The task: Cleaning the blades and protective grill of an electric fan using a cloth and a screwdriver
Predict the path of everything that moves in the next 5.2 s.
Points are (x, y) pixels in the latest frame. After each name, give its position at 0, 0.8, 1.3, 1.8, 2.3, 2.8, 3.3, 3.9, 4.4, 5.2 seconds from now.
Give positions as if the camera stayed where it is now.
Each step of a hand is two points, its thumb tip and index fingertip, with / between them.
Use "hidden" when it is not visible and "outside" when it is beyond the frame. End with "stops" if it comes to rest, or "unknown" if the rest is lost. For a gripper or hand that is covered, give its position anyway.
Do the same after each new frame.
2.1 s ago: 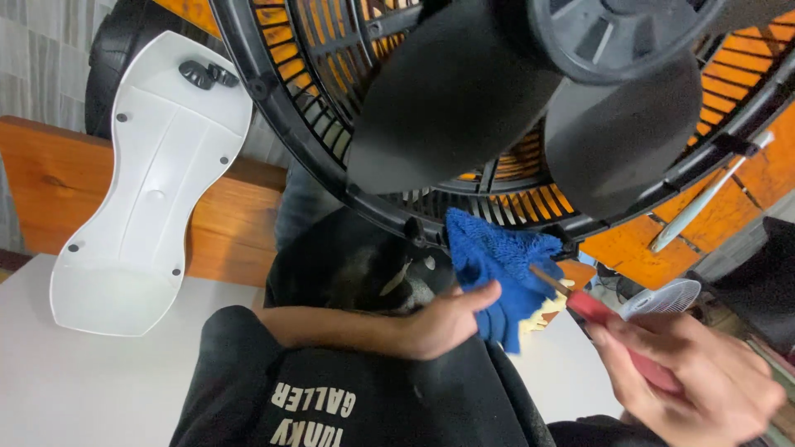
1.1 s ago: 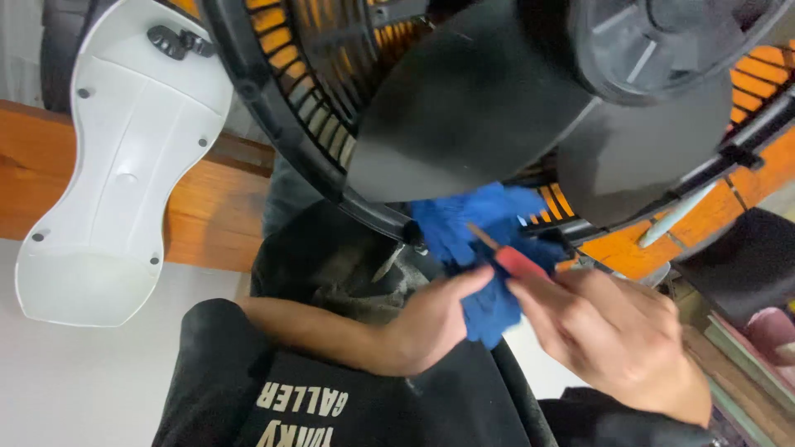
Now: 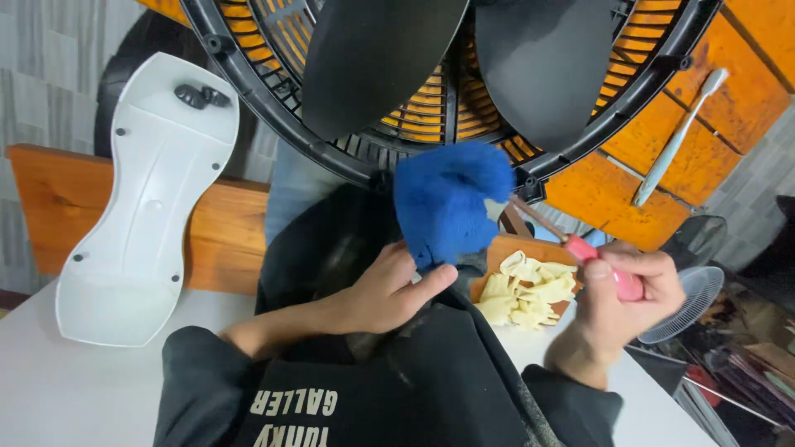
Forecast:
blue cloth: (450, 202) (468, 140) (479, 106) (486, 106) (504, 114) (506, 115) (507, 120) (504, 115) (508, 116) (505, 108)
red-handled screwdriver: (578, 247) (510, 151) (504, 152) (493, 149) (512, 142) (514, 157) (517, 164) (505, 153) (478, 129) (546, 111)
left hand: (449, 267)/(428, 281) (479, 208)/(442, 206) (481, 196)/(488, 164) (484, 210)/(488, 168) (506, 212)/(507, 165) (499, 220)/(500, 162) (498, 215)/(504, 174) (495, 214)/(502, 171) (509, 199)/(497, 152) (512, 195)/(511, 162)
right hand: (596, 263)/(605, 266) (511, 167)/(517, 174) (505, 169)/(509, 186) (488, 165)/(497, 184) (512, 159)/(513, 181) (511, 175)/(518, 194) (518, 178)/(523, 197) (509, 173)/(509, 191) (477, 135)/(490, 191) (531, 124)/(554, 134)

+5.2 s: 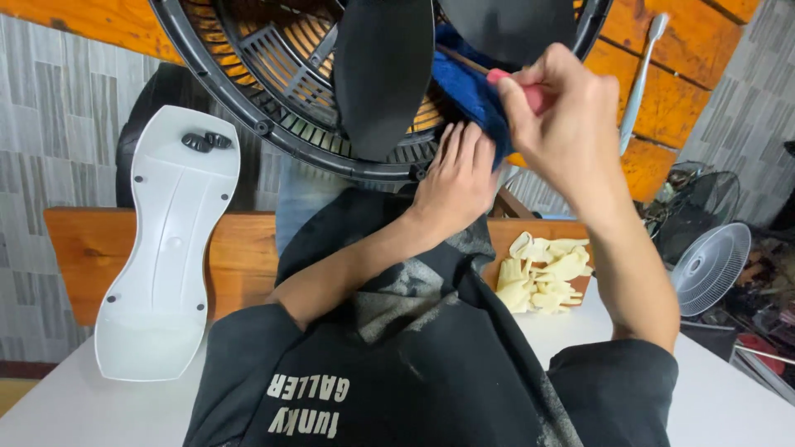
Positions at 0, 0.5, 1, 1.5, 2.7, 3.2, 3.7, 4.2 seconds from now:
blue cloth: (472, 93) (483, 71) (495, 113) (490, 96) (513, 154) (498, 124) (497, 132) (471, 94)
red-handled screwdriver: (499, 78) (494, 103) (524, 147) (525, 117) (558, 148) (533, 136) (561, 137) (515, 96)
left hand: (496, 169)/(489, 139) (487, 168)/(485, 145) (502, 172)/(488, 174) (501, 169)/(492, 170) (544, 227)/(548, 217) (533, 191)/(531, 188) (500, 192)/(499, 184) (486, 174)/(476, 160)
right hand: (489, 92)/(511, 97) (490, 117)/(501, 123) (525, 162)/(534, 172) (534, 140)/(528, 147) (564, 160)/(590, 176) (539, 148)/(559, 154) (568, 146)/(584, 161) (513, 108)/(528, 127)

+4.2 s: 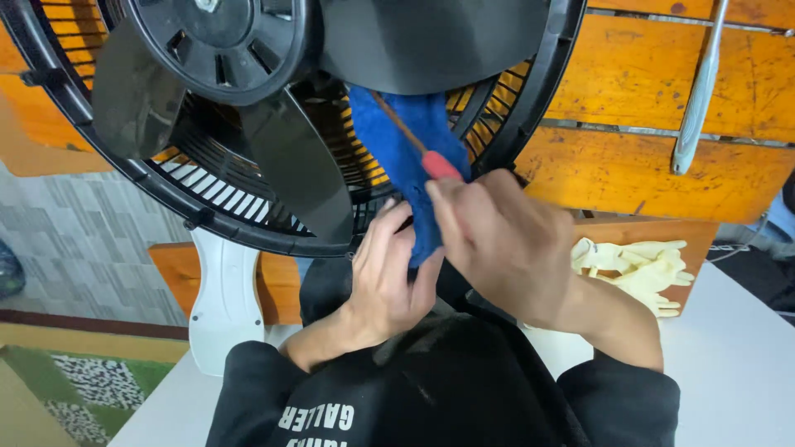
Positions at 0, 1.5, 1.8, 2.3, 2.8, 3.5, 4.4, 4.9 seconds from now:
blue cloth: (407, 149) (412, 149) (414, 150) (407, 143) (408, 149) (412, 144) (442, 246) (527, 328)
red-handled screwdriver: (436, 165) (431, 172) (450, 173) (415, 185) (422, 184) (429, 179) (651, 328) (711, 349)
left hand: (432, 244)/(423, 226) (424, 235)/(425, 219) (433, 237)/(427, 221) (425, 239)/(421, 219) (425, 238)/(424, 222) (429, 241)/(423, 221) (479, 374)/(448, 336) (508, 410)/(518, 396)
right hand: (436, 180)/(457, 202) (429, 183)/(449, 205) (445, 190)/(464, 212) (413, 198)/(427, 218) (432, 204)/(433, 200) (426, 202)/(452, 229) (672, 351)/(698, 351) (743, 369)/(759, 380)

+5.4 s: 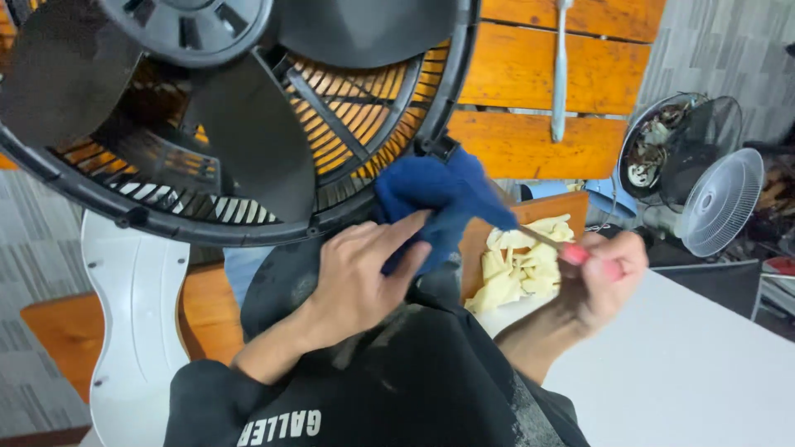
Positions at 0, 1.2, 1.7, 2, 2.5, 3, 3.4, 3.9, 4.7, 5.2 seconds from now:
blue cloth: (437, 201) (470, 170) (459, 145) (441, 144) (461, 144) (480, 160) (470, 158) (442, 149) (430, 151) (413, 161)
red-handled screwdriver: (569, 251) (546, 170) (413, 107) (427, 104) (464, 89) (414, 122) (422, 132) (449, 123) (530, 80) (585, 218)
left hand: (424, 245)/(426, 217) (506, 208)/(476, 233) (534, 163)/(556, 155) (490, 203)/(465, 223) (417, 202)/(465, 220) (434, 210)/(471, 211) (424, 204)/(461, 208) (405, 196)/(440, 198) (369, 214)/(387, 193) (391, 243)/(390, 233)
right hand: (593, 257)/(594, 266) (558, 174)/(585, 201) (423, 122)/(445, 121) (444, 122)/(459, 111) (463, 106)/(489, 103) (423, 132)/(441, 135) (431, 148)/(445, 144) (464, 130)/(484, 126) (545, 88)/(565, 75) (607, 235)/(646, 240)

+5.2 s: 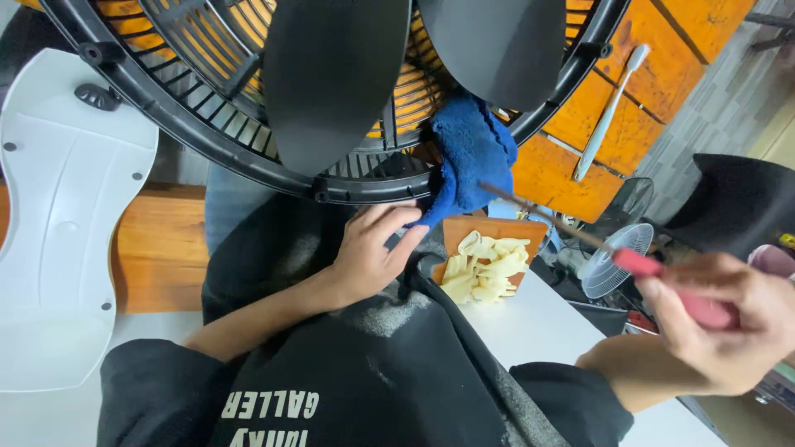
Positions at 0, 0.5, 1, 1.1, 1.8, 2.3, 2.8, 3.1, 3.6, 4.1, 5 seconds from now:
blue cloth: (472, 155) (497, 174) (619, 205) (636, 206) (698, 175) (656, 253) (613, 309) (485, 228) (498, 183) (469, 167) (467, 151)
red-handled screwdriver: (624, 258) (592, 282) (602, 278) (575, 286) (608, 265) (560, 249) (670, 351) (592, 262) (542, 160) (532, 138) (596, 119)
black electric fan with blades and grill: (348, 60) (348, 60) (348, 60) (348, 60) (348, 60) (348, 60) (348, 60) (348, 60) (348, 60) (348, 60) (356, 26)
left hand: (423, 229)/(422, 218) (517, 229)/(512, 197) (670, 173)/(629, 172) (714, 150)/(620, 176) (631, 188)/(728, 94) (624, 337)/(684, 268) (593, 273)/(633, 235) (465, 199)/(518, 210) (470, 165)/(513, 162) (425, 170)/(475, 177) (422, 182)/(429, 178)
right hand: (640, 277)/(674, 291) (613, 293)/(631, 303) (618, 295)/(629, 299) (595, 297)/(608, 300) (610, 275)/(610, 300) (579, 260)/(566, 272) (678, 361)/(687, 370) (596, 279)/(622, 297) (555, 184)/(580, 185) (541, 149)/(564, 153) (608, 134)/(636, 137)

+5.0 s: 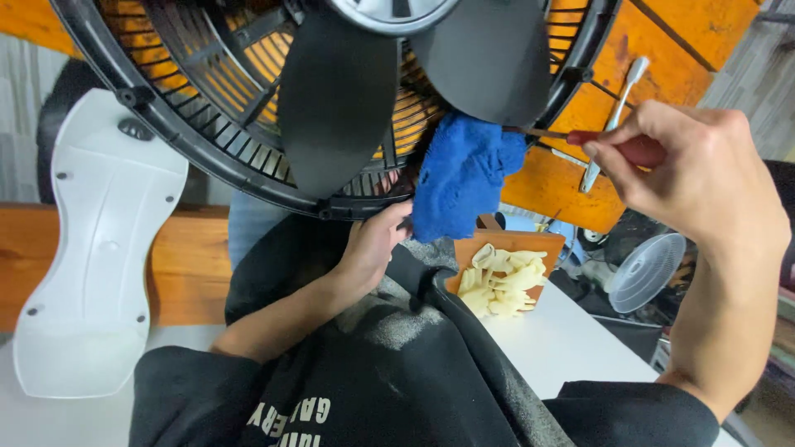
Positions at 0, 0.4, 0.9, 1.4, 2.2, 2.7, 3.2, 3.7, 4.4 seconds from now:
blue cloth: (462, 171) (459, 165) (458, 178) (470, 190) (442, 188) (371, 277) (43, 336) (291, 227) (372, 225)
red-handled screwdriver: (581, 138) (602, 114) (515, 165) (560, 224) (603, 302) (593, 298) (609, 238) (574, 160) (547, 156)
black electric fan with blades and grill: (348, 68) (336, 23) outside outside (326, 57) (326, 57) (326, 57) (326, 57) (362, 46)
left hand: (419, 202)/(429, 197) (390, 204)/(391, 188) (372, 200)/(379, 188) (334, 210)/(346, 199) (432, 263)/(443, 252) (302, 400)/(282, 381) outside/(42, 407) (340, 211)/(260, 136) (405, 215)/(367, 150)
right hand: (594, 151)/(620, 153) (610, 120)/(641, 131) (552, 209)/(529, 191) (554, 241)/(583, 266) (613, 321)/(634, 323) (613, 315)/(635, 313) (621, 246)/(635, 258) (579, 188)/(581, 183) (549, 184)/(555, 184)

